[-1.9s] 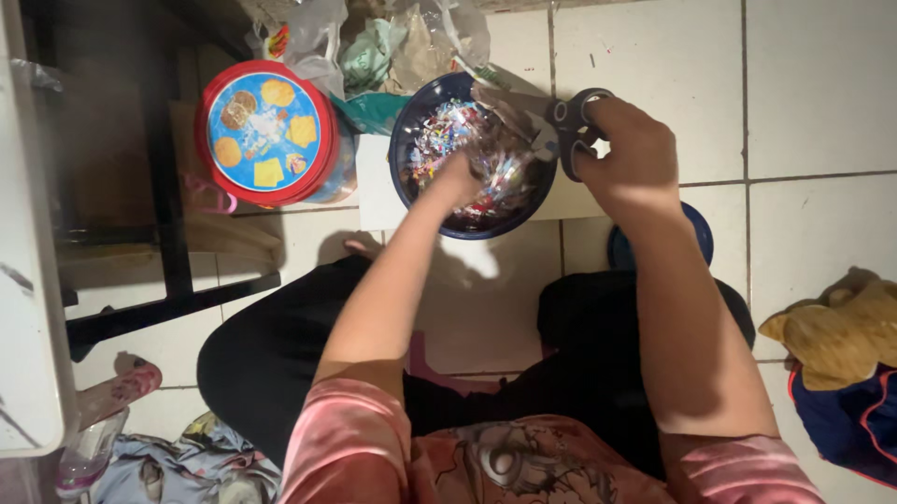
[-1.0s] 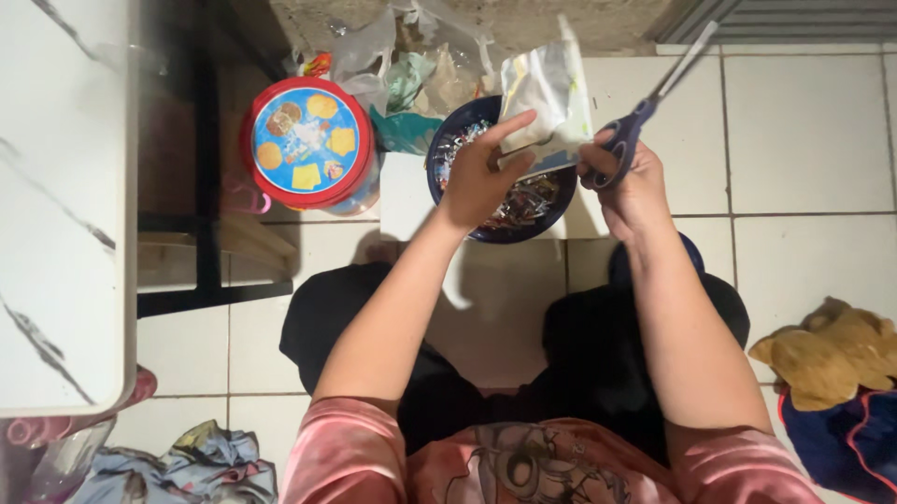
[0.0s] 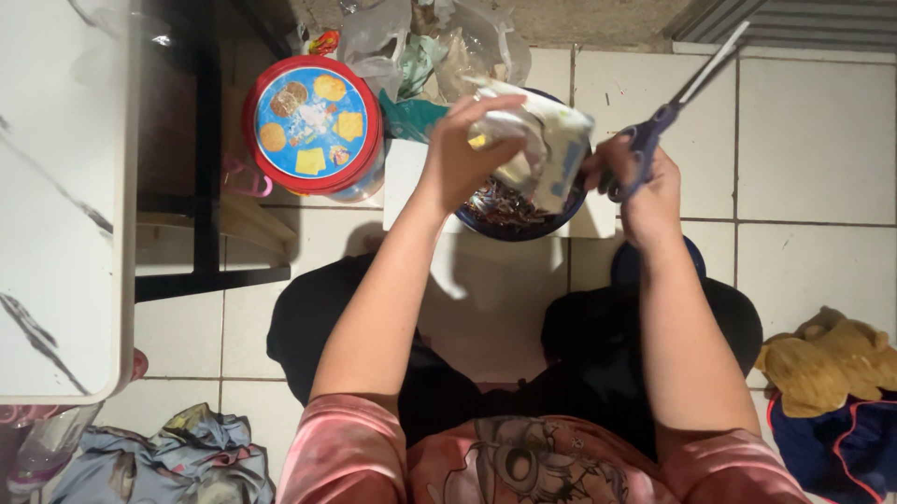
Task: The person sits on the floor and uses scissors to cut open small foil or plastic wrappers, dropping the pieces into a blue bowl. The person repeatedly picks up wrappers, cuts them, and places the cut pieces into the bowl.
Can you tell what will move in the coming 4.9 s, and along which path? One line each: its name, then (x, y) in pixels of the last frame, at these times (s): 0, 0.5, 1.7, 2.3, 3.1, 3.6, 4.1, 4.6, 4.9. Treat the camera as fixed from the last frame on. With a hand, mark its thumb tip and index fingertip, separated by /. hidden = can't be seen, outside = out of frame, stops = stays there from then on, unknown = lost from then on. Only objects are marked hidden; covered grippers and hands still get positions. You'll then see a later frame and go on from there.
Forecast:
blue-handled scissors: (662, 119) (561, 191) (555, 177) (550, 177) (608, 128) (619, 128) (599, 132) (532, 206) (548, 176)
silver foil wrapper: (535, 143) (488, 105) (531, 126) (514, 144) (529, 176) (526, 130) (512, 124) (481, 89) (504, 103)
left hand: (519, 145)/(523, 102) (486, 114)/(479, 65) (525, 140)/(515, 90) (521, 160)/(517, 116) (526, 181)/(527, 145) (526, 155)/(519, 122) (532, 151)/(511, 121) (493, 112)/(481, 81) (512, 128)/(506, 94)
right hand: (610, 154)/(598, 158) (561, 199)/(552, 235) (539, 180)/(541, 213) (536, 181)/(540, 215) (569, 162)/(570, 163) (575, 157)/(568, 157) (554, 164)/(551, 165) (517, 227)/(527, 233) (536, 198)/(545, 220)

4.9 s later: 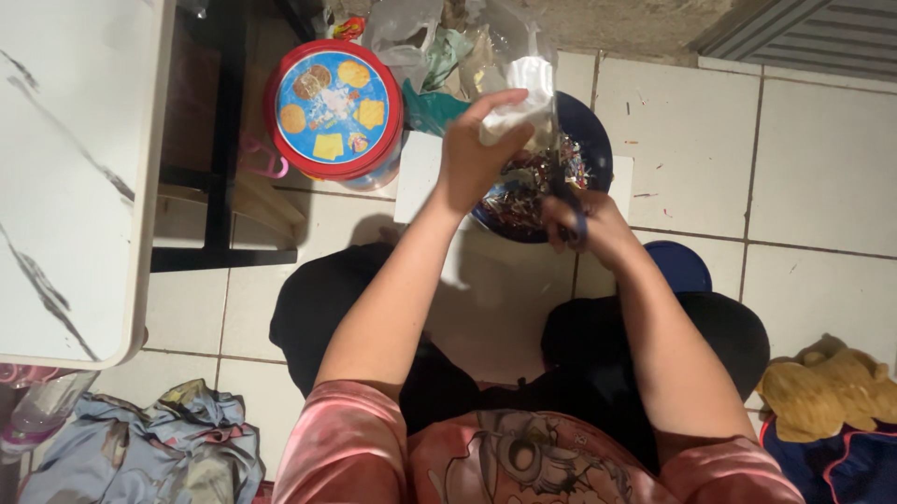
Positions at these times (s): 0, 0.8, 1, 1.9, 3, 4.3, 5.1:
blue-handled scissors: (558, 179) (567, 176) (570, 175) (574, 164) (644, 142) (615, 133) (567, 208)
silver foil wrapper: (521, 104) (531, 117) (534, 126) (537, 137) hidden hidden (492, 171)
green and white wrapper strip: hidden hidden hidden hidden hidden (531, 145) (511, 127)
left hand: (528, 129)/(525, 95) (540, 145)/(541, 111) (542, 152)/(544, 119) (540, 165)/(541, 128) (552, 189)/(550, 182) (542, 147)/(544, 156) (515, 144)/(515, 149)
right hand: (545, 200)/(551, 222) (552, 189)/(558, 219) (557, 186)/(555, 212) (558, 181)/(559, 210) (613, 167)/(618, 194) (577, 167)/(572, 170) (559, 233)/(569, 253)

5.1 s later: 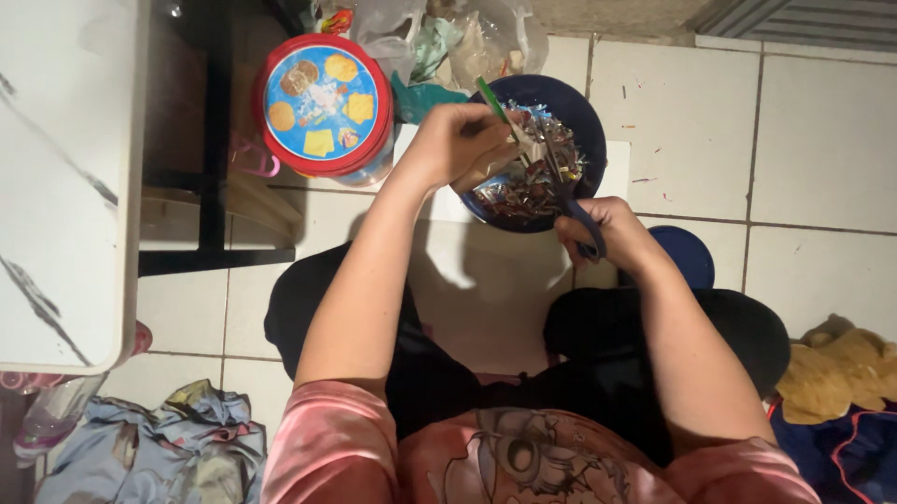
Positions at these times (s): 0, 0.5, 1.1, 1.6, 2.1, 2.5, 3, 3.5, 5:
green and white wrapper strip: (502, 115) (500, 97) (513, 102) (516, 104) (521, 113) (526, 115) (515, 100) (526, 117) (544, 112)
left hand: (507, 131)/(508, 137) (505, 123)/(500, 117) (515, 126)/(514, 117) (519, 129)/(517, 118) (522, 139)/(520, 131) (524, 141)/(522, 134) (520, 123)/(518, 113) (525, 142)/(524, 132) (507, 115)/(513, 113)
right hand: (556, 221)/(566, 242) (559, 225)/(569, 246) (556, 223)/(570, 245) (554, 221)/(570, 245) (550, 218)/(562, 243) (550, 213)/(561, 235) (555, 222)/(559, 248) (549, 216)/(560, 243) (542, 208)/(535, 227)

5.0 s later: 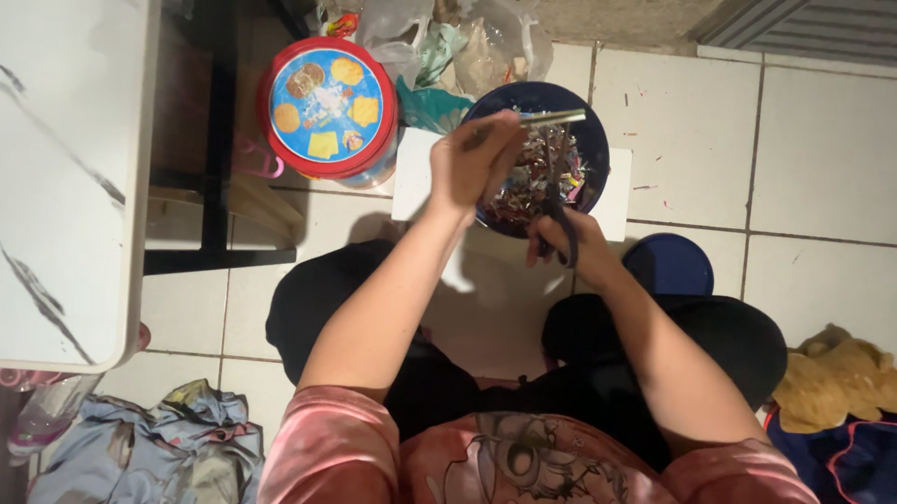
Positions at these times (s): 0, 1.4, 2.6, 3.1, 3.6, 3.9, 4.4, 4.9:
blue-handled scissors: (552, 200) (569, 184) (558, 189) (586, 172) (613, 141) (641, 131) (629, 140) (549, 196)
silver foil wrapper: (502, 168) (503, 168) (516, 182) (513, 180) (525, 166) (557, 180) (553, 120) (541, 102)
green and white wrapper strip: (547, 119) (554, 130) (558, 142) hidden hidden hidden hidden hidden
left hand: (511, 122)/(517, 119) (512, 127)/(520, 124) (526, 152)/(535, 143) (518, 161)/(521, 124) (524, 147)/(517, 109) (543, 161)/(556, 135) (528, 157)/(530, 121) (523, 144)/(519, 105)
right hand: (543, 214)/(535, 233) (557, 202)/(554, 229) (543, 209)/(551, 237) (571, 189)/(568, 215) (581, 170)/(572, 177) (586, 161)/(587, 161) (611, 158)/(584, 174) (537, 216)/(535, 235)

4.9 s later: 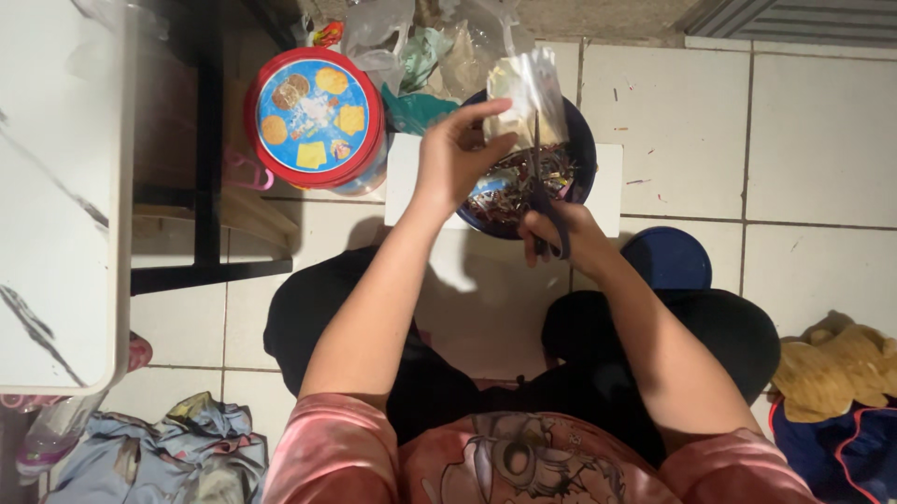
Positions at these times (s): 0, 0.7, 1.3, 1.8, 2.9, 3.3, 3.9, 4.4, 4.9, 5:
blue-handled scissors: (540, 193) (543, 186) (559, 176) (561, 172) (628, 127) (582, 165) (552, 185) stops
silver foil wrapper: (527, 101) (535, 102) (546, 135) (532, 136) (538, 152) (519, 126) (518, 135) stops
left hand: (511, 143)/(505, 104) (521, 147)/(518, 110) (537, 171)/(538, 135) (530, 164)/(531, 131) (544, 154)/(550, 129) (535, 132)/(532, 114) (532, 144)/(533, 123) stops
right hand: (528, 214)/(528, 233) (529, 206)/(537, 234) (542, 187)/(540, 218) (538, 184)/(544, 217) (585, 154)/(581, 151) (562, 181)/(547, 195) (542, 208)/(541, 232) (535, 207)/(541, 236) stops

